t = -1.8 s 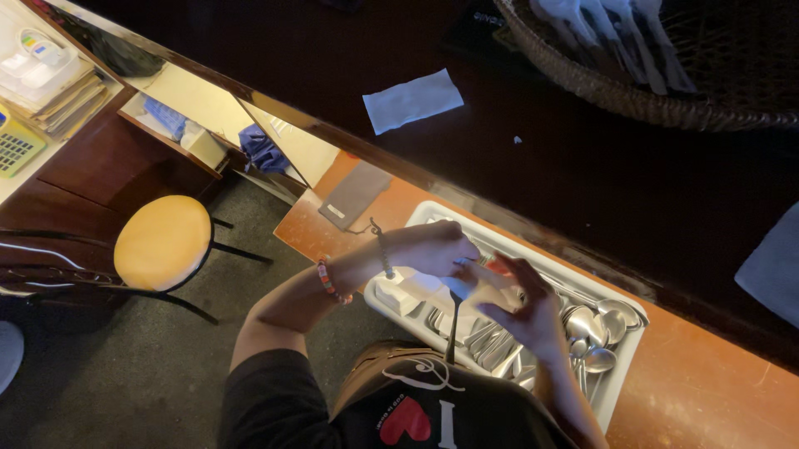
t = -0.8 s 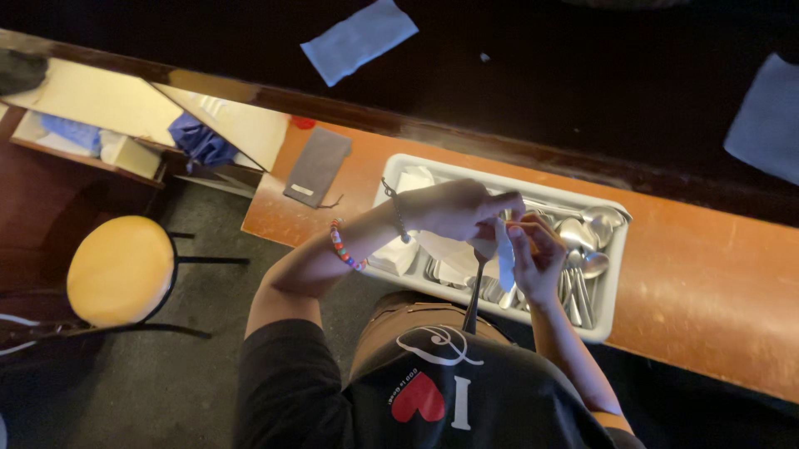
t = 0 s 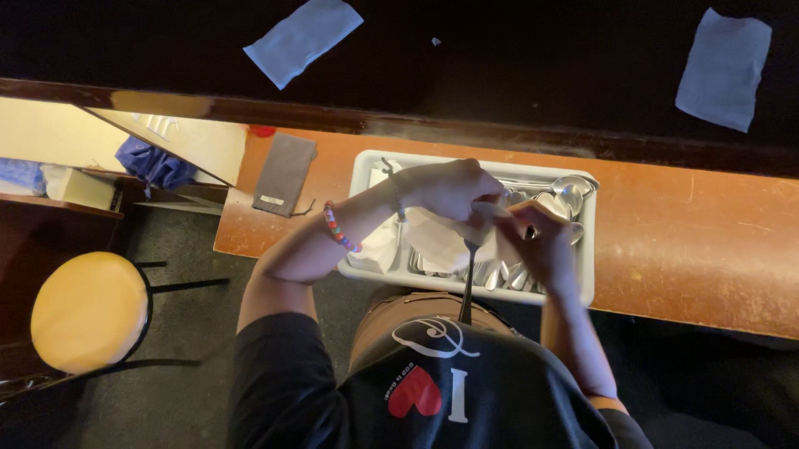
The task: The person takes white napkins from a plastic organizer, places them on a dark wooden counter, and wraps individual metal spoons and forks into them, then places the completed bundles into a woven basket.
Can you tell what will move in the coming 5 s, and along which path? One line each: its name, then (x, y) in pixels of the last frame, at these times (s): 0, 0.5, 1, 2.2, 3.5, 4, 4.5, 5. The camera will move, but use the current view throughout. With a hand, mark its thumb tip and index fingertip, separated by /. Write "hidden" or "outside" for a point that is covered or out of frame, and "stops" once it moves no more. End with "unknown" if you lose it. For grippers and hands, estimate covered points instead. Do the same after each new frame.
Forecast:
cutlery with white napkin wrap: (474, 237) (473, 234) (473, 234) (492, 235) (483, 238) (480, 238) (484, 239) (486, 227)
left hand: (478, 224)/(485, 211) (479, 216)/(481, 208) (483, 215)/(488, 214) (501, 224)/(541, 170) (479, 234)/(485, 229) (479, 232)/(478, 224) (482, 235)/(481, 228) (486, 219)/(486, 216)
right hand: (506, 225)/(511, 212) (522, 227)/(530, 208) (463, 246)/(474, 238) (507, 219)/(506, 201) (494, 223)/(492, 205) (487, 232)/(499, 215) (483, 265)/(482, 244) (490, 227)/(496, 225)

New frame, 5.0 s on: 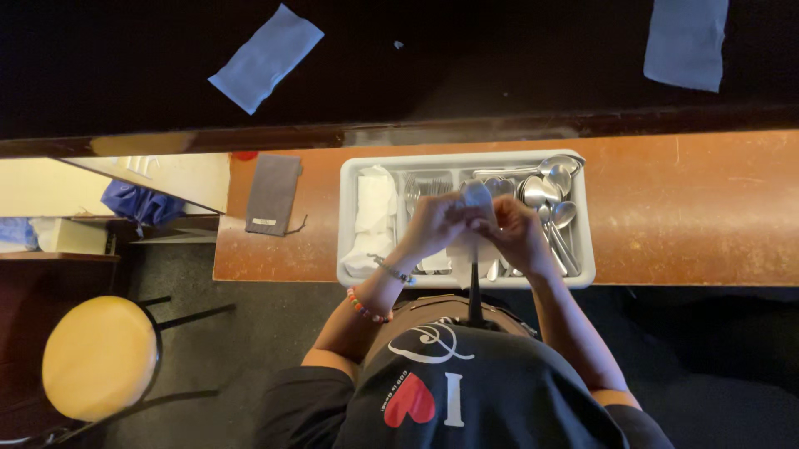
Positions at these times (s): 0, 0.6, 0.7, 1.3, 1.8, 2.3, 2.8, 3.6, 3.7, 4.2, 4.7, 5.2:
cutlery with white napkin wrap: (476, 224) (462, 199) (460, 200) (447, 206) (462, 207) (429, 213) (390, 219) (386, 221) (392, 220) (399, 216) (382, 245) (371, 201)
left hand: (474, 217)/(474, 213) (466, 191)/(457, 185) (463, 191)/(455, 184) (443, 194)/(437, 177) (455, 199)/(461, 188) (433, 182)/(426, 189) (404, 197)/(398, 213) (419, 207)/(405, 228) (426, 219)/(410, 239) (431, 222)/(419, 235) (403, 272)/(389, 262) (412, 195)/(395, 219)
right hand: (479, 224)/(485, 221) (465, 210)/(471, 206) (458, 213)/(464, 206) (461, 216)/(453, 199) (468, 201)/(468, 206) (451, 245)/(455, 249) (430, 257)/(435, 253) (436, 272)/(439, 275) (450, 273)/(444, 285) (443, 275)/(447, 281) (448, 279)/(445, 296) (433, 252)/(439, 255)

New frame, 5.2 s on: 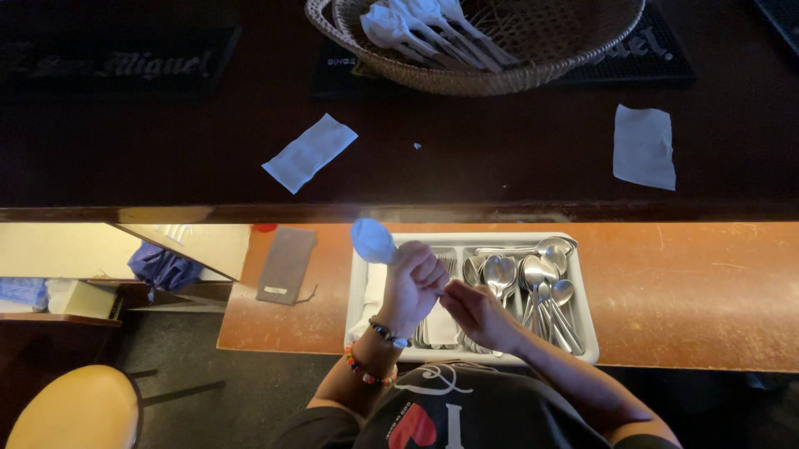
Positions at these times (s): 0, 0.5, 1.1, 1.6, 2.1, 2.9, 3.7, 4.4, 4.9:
cutlery with white napkin wrap: (388, 253) (369, 96) (439, 22) hidden hidden hidden hidden hidden hidden
white paper napkin: (310, 152) (310, 152) (327, 129) (404, 177) (469, 223) (455, 183) (487, 186) stops
white paper napkin: hidden hidden hidden hidden hidden hidden (398, 239) (427, 227) (443, 227)
left hand: (427, 248)/(410, 271) (398, 104)/(398, 102) (347, 133)/(346, 139) (376, 169)/(381, 166) (444, 220)/(449, 213) (431, 177)/(423, 158) (401, 229)/(420, 202) (422, 247)/(419, 243) (436, 239)/(436, 234)
right hand: (444, 304)/(449, 307) (446, 145)/(441, 132) (475, 37)/(476, 31) (434, 152)/(433, 148) (494, 209)/(497, 200) (496, 158)/(490, 157) (462, 213)/(459, 197) (441, 258)/(453, 242) (454, 248)/(455, 236)

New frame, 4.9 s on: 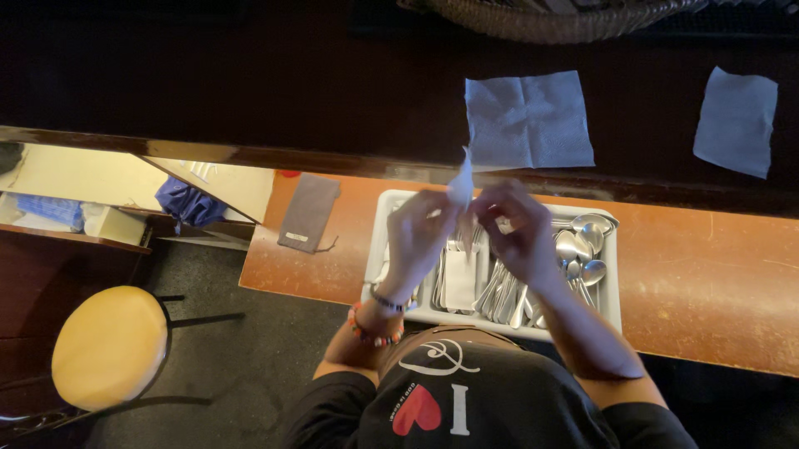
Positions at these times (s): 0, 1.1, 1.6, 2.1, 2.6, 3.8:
white paper napkin: (463, 187) (577, 97) (529, 127) (550, 127) (527, 130) (527, 130)
white paper napkin: (735, 122) (735, 122) (735, 122) (735, 122) (737, 171) (504, 213)
left hand: (454, 202)/(455, 197) (501, 74)/(502, 83) (467, 110)/(465, 119) (533, 136)/(541, 98) (573, 222)/(572, 205) (495, 236)/(502, 235)
right hand: (473, 214)/(475, 200) (638, 81)/(659, 63) (582, 104)/(604, 81) (600, 99)/(620, 78) (714, 144)/(757, 133) (497, 256)/(506, 233)

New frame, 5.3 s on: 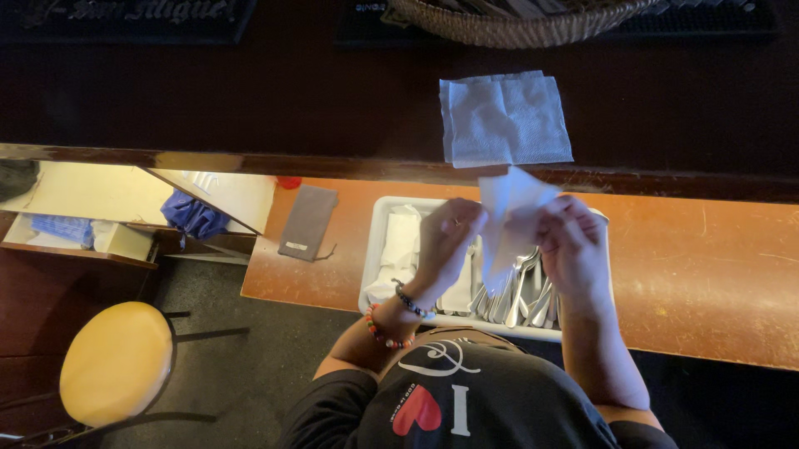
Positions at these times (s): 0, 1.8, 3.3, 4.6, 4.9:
white paper napkin: (511, 218) (541, 136) (541, 136) (522, 132) (520, 130)
metal spoon and fork pair: hidden hidden (542, 266) (567, 124) (565, 124)
right hand: (554, 206)/(544, 206) (643, 188)/(657, 188) (543, 276)/(534, 268) (563, 128)/(524, 123) (563, 130)/(528, 124)

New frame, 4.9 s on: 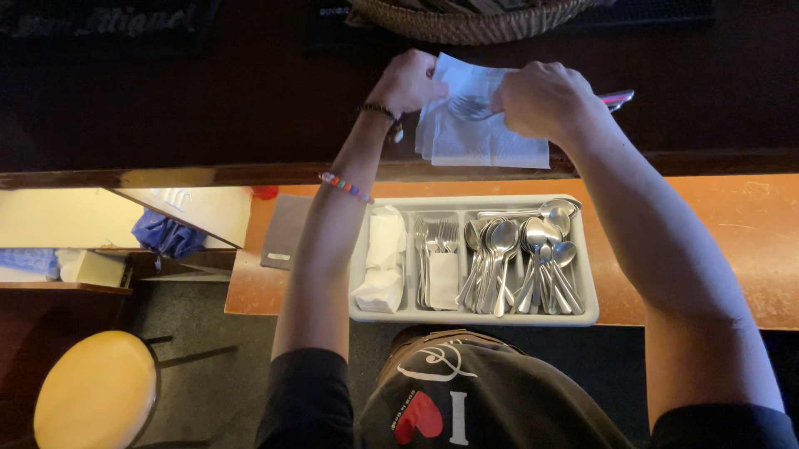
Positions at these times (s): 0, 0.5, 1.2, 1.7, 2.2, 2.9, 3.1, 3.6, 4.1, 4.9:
white paper napkin: (484, 115) (484, 120) (541, 184) (507, 239) (494, 249) (489, 252) (486, 259) (488, 259) (484, 257) (491, 269)
metal spoon and fork pair: (524, 105) (534, 120) (515, 250) (494, 267) (489, 278) (488, 279) (489, 280) (491, 280) (489, 280) (491, 288)
left hand: (447, 90)/(439, 83) (463, 98)/(460, 79) (508, 213)/(502, 203) (499, 229)/(508, 213) (501, 245)/(499, 232) (503, 242)/(510, 237) (499, 241)/(503, 241) (498, 244)/(506, 235) (501, 245)/(535, 196) (493, 241)/(484, 242)
right hand: (522, 110)/(489, 107) (524, 118)/(493, 113) (512, 260)/(505, 255) (492, 270)/(485, 262) (516, 257)/(556, 237) (494, 250)/(504, 260) (475, 283)/(485, 275) (507, 242)/(515, 237) (492, 249)/(512, 234) (495, 234)/(502, 232)

